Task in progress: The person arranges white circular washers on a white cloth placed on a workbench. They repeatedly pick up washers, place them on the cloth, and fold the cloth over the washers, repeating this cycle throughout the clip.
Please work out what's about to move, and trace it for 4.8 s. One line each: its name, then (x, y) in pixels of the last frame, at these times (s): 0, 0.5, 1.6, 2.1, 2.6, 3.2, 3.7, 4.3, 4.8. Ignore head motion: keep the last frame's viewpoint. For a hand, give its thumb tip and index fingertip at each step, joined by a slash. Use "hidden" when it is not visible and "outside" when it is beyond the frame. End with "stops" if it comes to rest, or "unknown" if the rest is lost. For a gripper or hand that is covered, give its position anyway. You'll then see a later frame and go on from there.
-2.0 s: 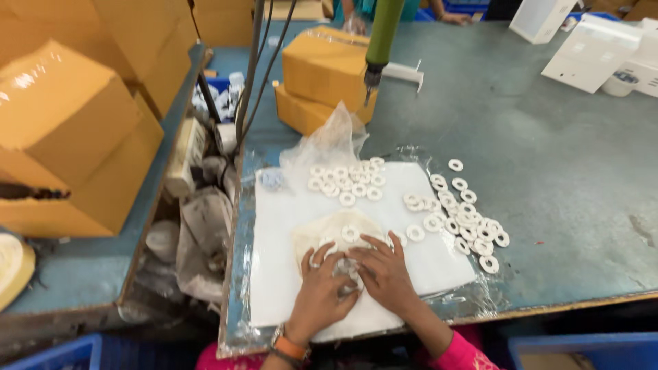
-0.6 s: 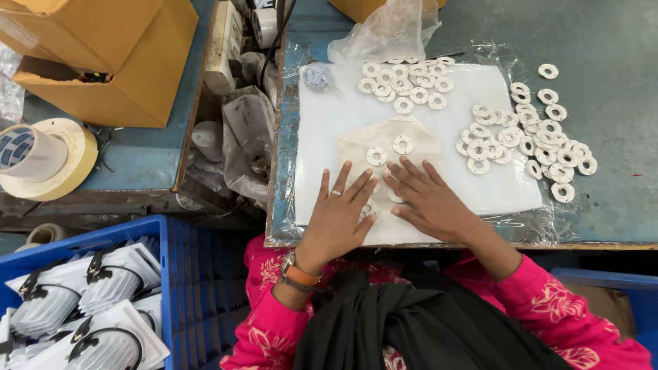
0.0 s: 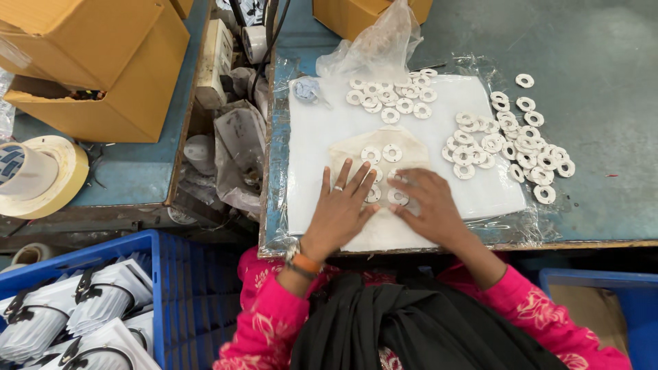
white cloth: (382, 187) (387, 188) (385, 175) (378, 195) (386, 186) (374, 176) (370, 179) (363, 182) (353, 180)
white washer: (375, 175) (439, 166) stops
white washer: (400, 178) (457, 169) stops
white washer: (372, 193) (442, 183) stops
white washer: (399, 195) (465, 191) stops
left hand: (378, 208)/(373, 173) (391, 257)/(387, 222) (380, 221)/(372, 222) (361, 205)/(352, 181) (379, 186)/(376, 170) (419, 185)/(408, 186) (387, 166)/(385, 174) (366, 172)/(358, 163) (374, 176)/(376, 168)
right hand: (398, 206)/(395, 183) (397, 139)/(389, 126) (430, 155)/(422, 144) (357, 182)/(355, 152) (426, 168)/(418, 144) (429, 168)/(422, 144) (430, 169)/(424, 144) (424, 174)/(421, 150) (397, 189)/(387, 179)

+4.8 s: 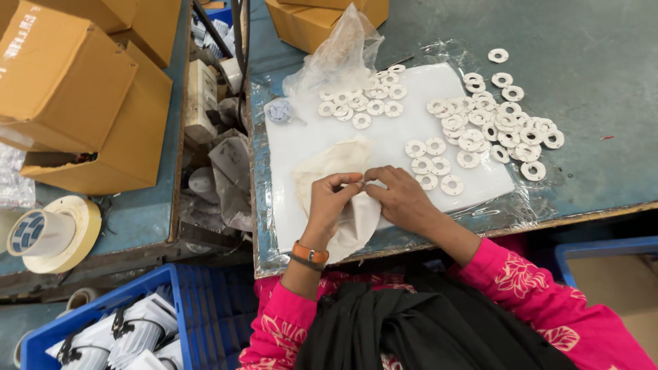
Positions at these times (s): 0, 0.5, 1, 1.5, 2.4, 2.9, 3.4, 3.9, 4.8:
white cloth: (337, 195) (314, 195) (315, 208) (351, 212) (402, 181) (361, 218) (361, 217) (366, 229) (357, 202)
white washer: (415, 149) (415, 149) (415, 149) (415, 149) (415, 149) (415, 149) hidden hidden (415, 165)
left hand: (357, 188)/(359, 179) (267, 196)/(265, 166) (217, 246)/(208, 226) (216, 245)/(214, 232) (479, 266)/(448, 180) (414, 279)/(432, 272) (372, 230)/(371, 208) (349, 185)/(345, 162) (319, 203)/(317, 188)
right hand: (379, 196)/(367, 190) (380, 200)/(378, 193) (399, 174)/(398, 165) (436, 145)/(428, 133) (510, 174)/(507, 163) (470, 149)/(463, 136) (406, 172)/(413, 136) (395, 181)/(386, 152) (397, 168)/(398, 156)

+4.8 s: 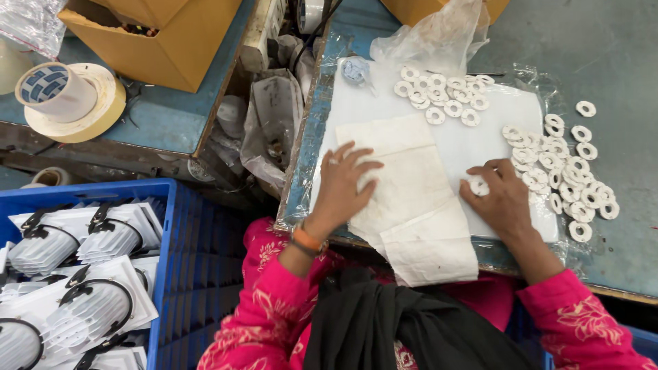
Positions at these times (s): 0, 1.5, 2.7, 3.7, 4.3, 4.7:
white washer: (478, 186) (423, 160) (409, 133) (406, 140) stops
white washer: (509, 167) (509, 167) (509, 167) (395, 166) (386, 155) (383, 161)
white washer: (487, 181) (487, 181) (487, 181) (404, 181) (411, 173) (404, 177)
left hand: (373, 182)/(379, 167) (369, 143)/(356, 102) (370, 191)/(372, 183) (397, 169)/(394, 155) (385, 159)/(380, 150) (375, 171)/(383, 165)
right hand: (463, 182)/(470, 171) (409, 158)/(412, 155) (417, 135)/(415, 120) (411, 182)/(411, 177) (419, 166)/(424, 168) (416, 182)/(413, 178)

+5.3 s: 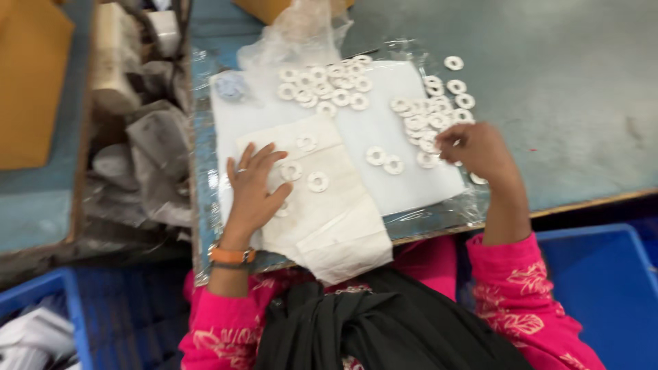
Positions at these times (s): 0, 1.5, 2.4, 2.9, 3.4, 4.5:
white washer: (376, 156) hidden (316, 207) (327, 191) stops
left hand: (289, 188)/(284, 158) (279, 155)/(274, 161) (316, 229)/(307, 228) (328, 240)/(299, 199) (326, 235)/(303, 192) (322, 227)/(296, 186)
right hand: (436, 148)/(436, 143) (341, 195)/(340, 198) (316, 197)/(325, 194) (313, 223)/(314, 174) (312, 214)/(320, 168) (311, 219)/(294, 186)

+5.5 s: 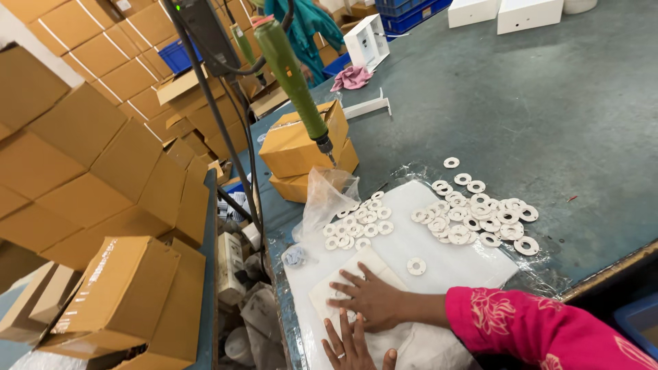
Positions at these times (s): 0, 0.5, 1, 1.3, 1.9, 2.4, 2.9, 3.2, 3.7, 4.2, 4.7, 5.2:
white washer: (416, 266) (416, 266) (416, 266) (416, 266) (416, 266) (425, 261) (407, 296) stops
white washer: hidden hidden hidden hidden hidden hidden hidden hidden (465, 239) (384, 328) (371, 330) (371, 330)
left hand: (391, 347)/(355, 317) (388, 344)/(354, 315) (390, 338)/(356, 309) (402, 339)/(369, 306) (405, 335)/(375, 303) (404, 337)/(368, 304) (405, 339)/(371, 306) (403, 337)/(369, 306) (403, 335)/(369, 304) (366, 341)/(344, 316) (365, 344)/(341, 318) outside/(408, 355)
right hand: (355, 324)/(330, 299) (355, 322)/(336, 307) (357, 329)/(332, 301) (389, 249)/(380, 215) (422, 222)/(413, 193) (426, 272)/(419, 252) (408, 307)/(390, 277) (451, 262)/(443, 239) (464, 247)/(456, 233) (389, 335)/(385, 330) (428, 328)/(413, 309) (440, 367)/(431, 359)

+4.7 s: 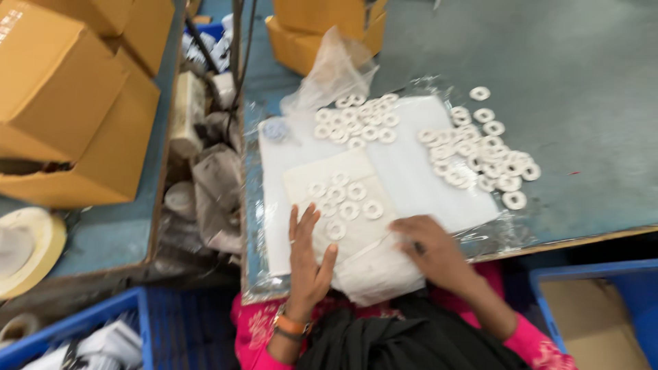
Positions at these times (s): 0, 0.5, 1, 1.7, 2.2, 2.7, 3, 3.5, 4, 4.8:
white cloth: (350, 226) (353, 236) (365, 240) (343, 202) (345, 190) stops
left hand: (334, 245)/(317, 213) (381, 312)/(369, 265) (353, 266)/(344, 267) (305, 153)/(298, 163) (303, 166)/(291, 147) (318, 230)/(316, 216) (310, 241)/(312, 225) (320, 241)/(314, 228) (323, 243)/(315, 228) (324, 248)/(314, 226)
right hand: (399, 248)/(392, 227) (401, 285)/(395, 276) (417, 222)/(405, 211) (326, 186)/(316, 166) (321, 204)/(313, 174) (326, 205)/(313, 174) (323, 210)/(310, 183) (321, 218)/(309, 186) (321, 220)/(309, 184) (326, 213)/(312, 171)

